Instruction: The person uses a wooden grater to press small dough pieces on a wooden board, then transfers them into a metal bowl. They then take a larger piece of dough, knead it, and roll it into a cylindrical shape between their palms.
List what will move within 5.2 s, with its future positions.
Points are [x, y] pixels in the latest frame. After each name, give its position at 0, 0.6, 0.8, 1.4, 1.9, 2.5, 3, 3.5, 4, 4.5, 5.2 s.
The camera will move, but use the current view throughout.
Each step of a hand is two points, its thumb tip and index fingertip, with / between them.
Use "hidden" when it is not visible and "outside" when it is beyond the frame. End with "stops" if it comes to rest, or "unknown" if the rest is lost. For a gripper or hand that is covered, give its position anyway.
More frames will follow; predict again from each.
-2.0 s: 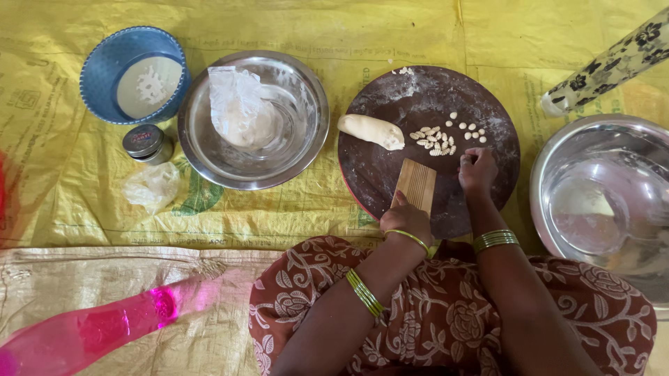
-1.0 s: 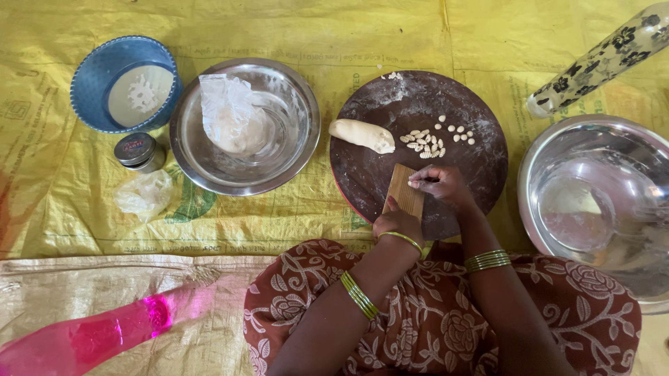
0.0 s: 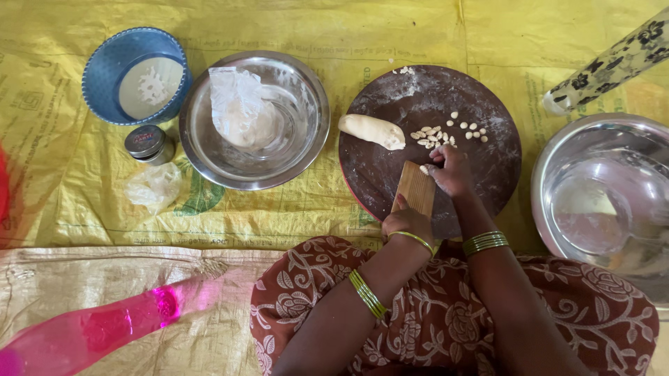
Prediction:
small dough piece: [484, 138] [484, 138] [484, 138] [460, 155] [438, 170] [424, 180] [420, 184] [422, 177] [426, 171] [425, 169] hidden
left hand: [421, 245]/[415, 221] [420, 241]/[414, 221] [421, 240]/[414, 220] [421, 241]/[412, 216] [430, 242]/[412, 214] [429, 241]/[410, 212] [420, 242]/[414, 215] [420, 237]/[394, 192] [424, 245]/[407, 209] [428, 240]/[405, 207] [428, 244]/[412, 215]
right hand: [425, 168]/[434, 157] [464, 161]/[466, 153] [472, 156]/[489, 134] [475, 150]/[480, 149] [440, 170]/[438, 168] [425, 181]/[424, 177] [419, 185]/[429, 172] [421, 179]/[445, 154] [430, 171]/[450, 148] [454, 167]/[453, 161] [457, 178]/[456, 150]

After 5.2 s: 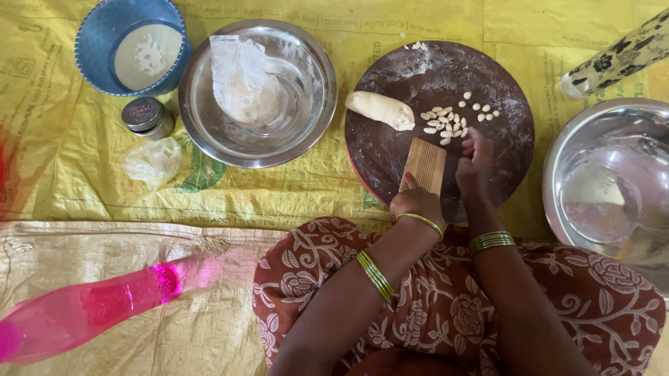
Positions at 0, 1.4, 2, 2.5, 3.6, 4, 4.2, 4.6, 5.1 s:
left hand: [434, 225]/[419, 196] [428, 226]/[416, 201] [429, 225]/[419, 202] [435, 224]/[421, 197] [431, 214]/[404, 179] [430, 213]/[404, 180] [432, 225]/[414, 194] [433, 221]/[420, 197] [433, 211]/[406, 179]
right hand: [467, 160]/[469, 130] [474, 132]/[484, 129] [475, 133]/[486, 133] [438, 158]/[441, 158] [426, 159]/[439, 144] [431, 151]/[443, 136] [439, 140]/[449, 137] [470, 119]/[470, 106] [476, 117]/[478, 111]

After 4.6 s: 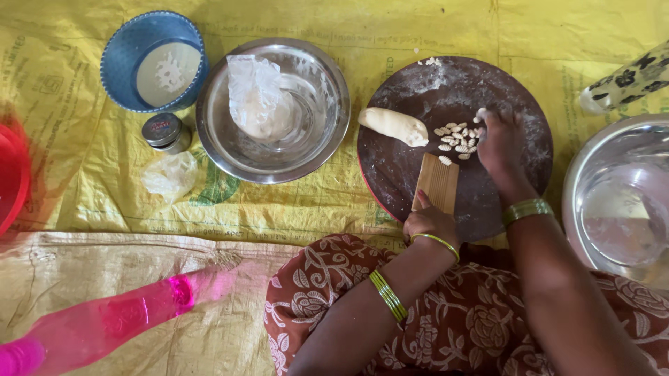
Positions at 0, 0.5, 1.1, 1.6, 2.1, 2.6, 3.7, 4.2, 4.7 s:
ridged wooden paddle: [437, 183] [435, 181] [435, 179] [438, 184] [450, 189] [440, 182] [436, 184] stops
small dough piece: hidden hidden hidden hidden hidden [496, 175] hidden [443, 172] [438, 175]
left hand: [445, 234]/[431, 210] [444, 224]/[416, 191] [440, 229]/[427, 205] [452, 240]/[434, 212] [457, 230]/[424, 200] [448, 226]/[427, 202] stops
right hand: [482, 129]/[482, 116] [489, 127]/[490, 120] [492, 128]/[493, 125] [499, 176]/[502, 170] [504, 181]/[500, 163] [530, 165]/[530, 153] [501, 170]/[499, 170] [442, 172]/[442, 167] [437, 177]/[445, 170]

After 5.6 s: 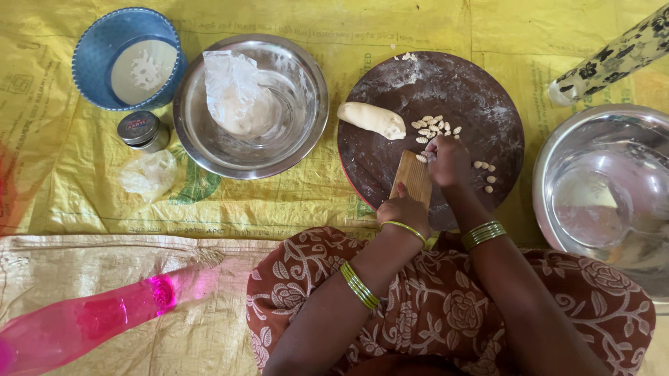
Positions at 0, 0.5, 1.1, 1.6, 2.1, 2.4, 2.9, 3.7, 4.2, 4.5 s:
small dough piece: [478, 164] hidden hidden [421, 170] [416, 171] [418, 168] [422, 161] [429, 154] stops
small dough piece: [485, 165] [485, 165] [485, 165] [485, 165] [485, 165] [485, 165] [485, 165] hidden hidden [425, 171]
left hand: [424, 233]/[409, 207] [427, 230]/[410, 203] [427, 227]/[410, 202] [427, 229]/[415, 198] [415, 222]/[402, 191] [419, 227]/[393, 185] [424, 230]/[403, 191] [427, 236]/[412, 210] stops
right hand: [429, 153]/[430, 149] [454, 159]/[444, 148] [471, 160]/[468, 154] [421, 171]/[421, 165] [414, 173]/[420, 165] [416, 169]/[425, 159] [426, 158]/[430, 154] [475, 155]/[472, 152] [479, 162]/[476, 157] [427, 171]/[427, 165]

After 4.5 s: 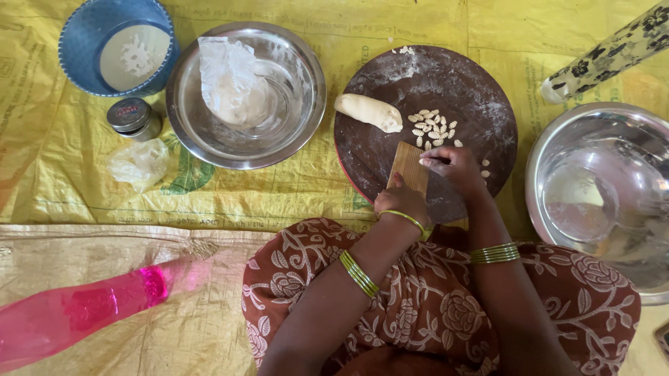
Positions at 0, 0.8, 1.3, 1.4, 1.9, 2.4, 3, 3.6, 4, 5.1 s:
small dough piece: [485, 162] [485, 162] [485, 162] [485, 162] [485, 162] [485, 162] [455, 161] [424, 160] [418, 168] [420, 158]
left hand: [425, 224]/[410, 195] [423, 223]/[393, 175] [417, 222]/[407, 195] [418, 216]/[392, 181] [423, 217]/[397, 183] [427, 228]/[407, 193] [428, 228]/[397, 181] [427, 228]/[397, 180] [428, 229]/[409, 185] [428, 231]/[405, 190]
right hand: [425, 162]/[425, 157] [412, 169]/[413, 161] [412, 165]/[423, 151] [412, 163]/[425, 149] [420, 154]/[430, 144] [436, 149]/[431, 145] [487, 155]/[487, 149] [425, 161]/[426, 157] [418, 170]/[418, 163] [423, 155]/[430, 132]

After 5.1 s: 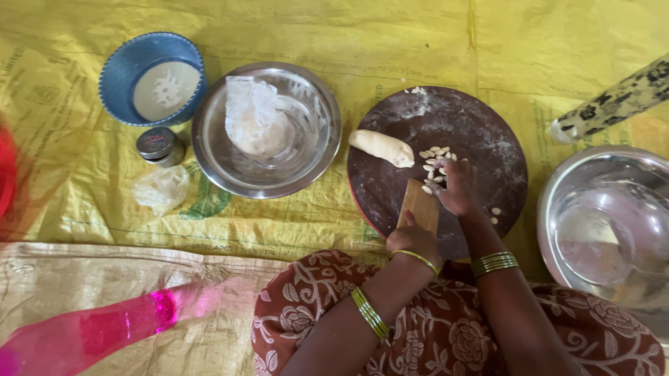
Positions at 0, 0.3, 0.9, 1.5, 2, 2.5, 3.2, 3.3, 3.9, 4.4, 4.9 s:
small dough piece: [495, 211] [495, 211] hidden hidden [424, 197] [419, 197] [425, 182] stops
small dough piece: [493, 220] [493, 220] [493, 220] [493, 220] [493, 220] [493, 220] [493, 220] [493, 220] [493, 220] [433, 202] [424, 205]
left hand: [435, 261]/[412, 219] [433, 259]/[424, 233] [434, 260]/[416, 228] [433, 259]/[418, 232] [432, 260]/[418, 227] [423, 251]/[404, 215] [429, 254]/[402, 210] [428, 259]/[416, 229] [433, 259]/[414, 229] [430, 258]/[410, 219] [430, 256]/[407, 211]
right hand: [430, 186]/[437, 165] [437, 179]/[442, 165] [479, 179]/[471, 168] [464, 193]/[461, 188] [424, 198]/[422, 195] [418, 197]/[429, 183] [430, 178]/[436, 168] [441, 174]/[437, 167] [491, 203]/[491, 198] [434, 204]/[433, 199] [421, 208]/[423, 200]

